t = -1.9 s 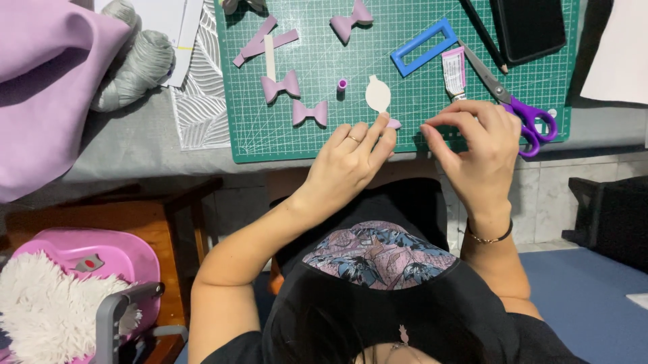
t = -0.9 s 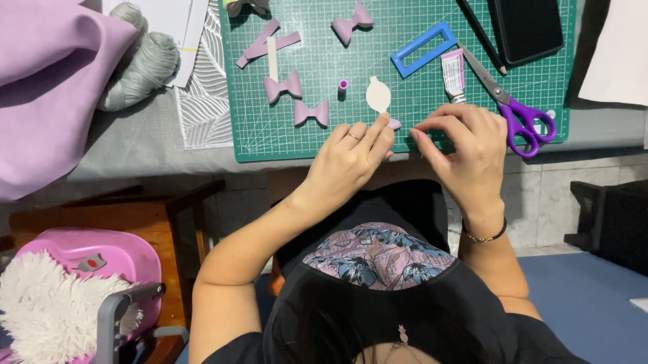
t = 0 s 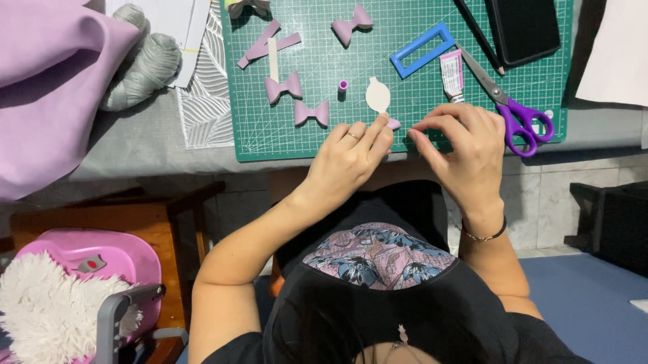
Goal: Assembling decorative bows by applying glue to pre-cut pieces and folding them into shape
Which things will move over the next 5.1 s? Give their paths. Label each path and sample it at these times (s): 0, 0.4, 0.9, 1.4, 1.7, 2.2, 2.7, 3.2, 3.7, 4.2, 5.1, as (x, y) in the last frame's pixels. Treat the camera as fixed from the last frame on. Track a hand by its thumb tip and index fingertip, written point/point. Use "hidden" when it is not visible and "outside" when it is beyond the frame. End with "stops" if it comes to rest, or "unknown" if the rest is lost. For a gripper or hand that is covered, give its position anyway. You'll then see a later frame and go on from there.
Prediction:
lilac bow piece with white backing: (381, 106) (381, 107) (380, 106) (379, 107) (379, 108) (380, 110) (386, 124) (390, 128) (394, 127) (393, 126) (390, 114)
pink and white glue tube: (452, 77) (452, 77) (452, 77) (452, 77) (452, 77) (452, 77) (452, 77) (452, 77) (455, 88) (479, 92) (450, 117)
left hand: (391, 145)/(387, 132) (389, 143)/(386, 131) (378, 137)/(386, 132) (377, 139)/(387, 131) (377, 139)/(386, 132) (376, 137)/(384, 134) (377, 145)/(382, 131) (378, 145)/(379, 138) (394, 152)/(387, 141) (394, 164)/(396, 148) (398, 171)/(399, 134)
right hand: (414, 128)/(418, 129) (411, 118)/(415, 114) (376, 94)/(385, 77) (373, 97)/(381, 85) (374, 95)/(380, 80) (380, 100)/(377, 85) (389, 106)/(398, 102) (408, 135)/(411, 122) (443, 94)/(462, 88) (468, 89)/(469, 76) (429, 112)/(431, 111)

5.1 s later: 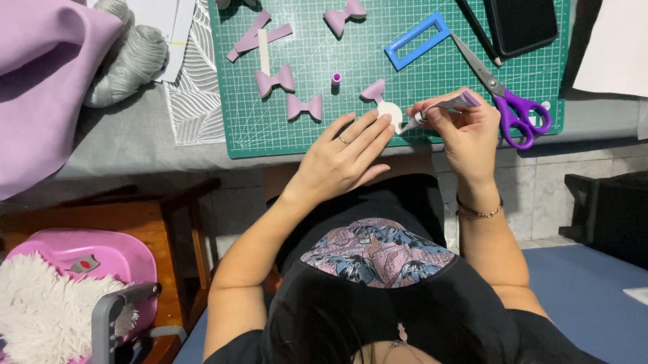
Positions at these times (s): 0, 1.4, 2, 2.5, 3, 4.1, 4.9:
pink and white glue tube: (443, 106) (438, 102) (439, 103) (440, 105) (467, 68) (445, 56) (445, 56)
left hand: (393, 164)/(393, 127) (391, 161)/(393, 124) (390, 159)/(392, 124) (390, 159)/(393, 125) (388, 115)/(384, 119) (381, 129)/(375, 119) (391, 141)/(381, 116)
right hand: (423, 103)/(425, 102) (420, 103)/(423, 102) (419, 103)/(425, 106) (421, 102)/(427, 105) (467, 67)/(463, 57) (396, 108)/(407, 108) (389, 105)/(406, 110)

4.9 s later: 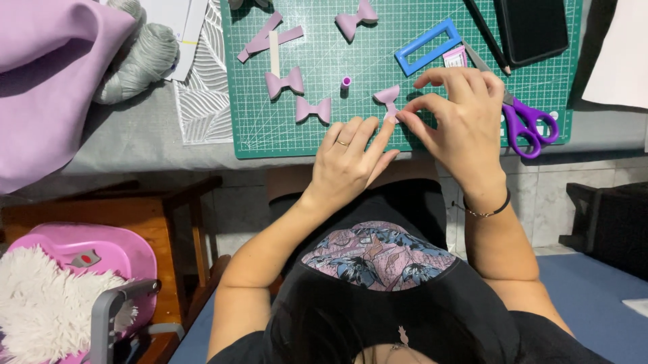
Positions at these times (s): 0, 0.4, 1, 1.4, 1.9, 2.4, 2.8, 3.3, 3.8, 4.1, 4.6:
pink and white glue tube: (456, 60) (456, 60) (456, 60) (456, 60) (461, 84) (398, 163) (393, 156) stops
small purple glue cap: (346, 83) (346, 83) (346, 83) (346, 83) (346, 83) (346, 83) (346, 83) (349, 75) (456, 130) (431, 138) (421, 142)
left hand: (398, 145)/(389, 119) (399, 147)/(390, 119) (406, 151)/(400, 129) (399, 145)/(408, 133) (412, 163)/(402, 134) (411, 174)/(385, 137) (391, 158)/(382, 138) (392, 157)/(378, 144) (390, 154)/(376, 145) (393, 151)/(378, 142) (392, 148)/(376, 142)
right hand: (397, 109)/(414, 114) (395, 109)/(413, 114) (416, 98)/(433, 94) (488, 64)/(499, 65) (470, 103)/(480, 90) (412, 168)/(413, 150) (413, 140)/(399, 106) (346, 88)/(349, 75) (458, 138)/(461, 121) (452, 136)/(436, 132) (421, 143)/(446, 131)

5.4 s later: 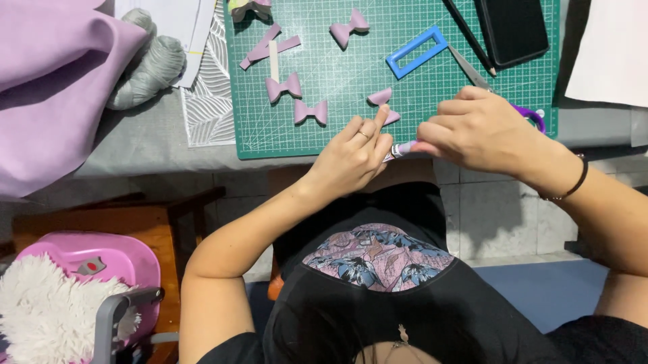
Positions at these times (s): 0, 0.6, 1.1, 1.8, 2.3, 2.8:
lilac bow piece with white backing: (385, 105) (384, 106) (384, 106) (382, 103) (371, 93) (343, 70)
pink and white glue tube: (392, 153) (393, 154) (408, 4) (377, 5) stops
small purple glue cap: (412, 147) (414, 144) (455, 6) (411, 15) (411, 15) hidden
left hand: (388, 150)/(374, 144) (401, 167)/(377, 141) (409, 187)/(387, 136) (387, 116)/(389, 117) (350, 103)/(334, 85) (358, 119)/(335, 72)
right hand: (411, 148)/(440, 140) (422, 144)/(444, 142) outside/(467, 20) (426, 67)/(422, 61) (382, 101)/(384, 76) (462, 22)/outside

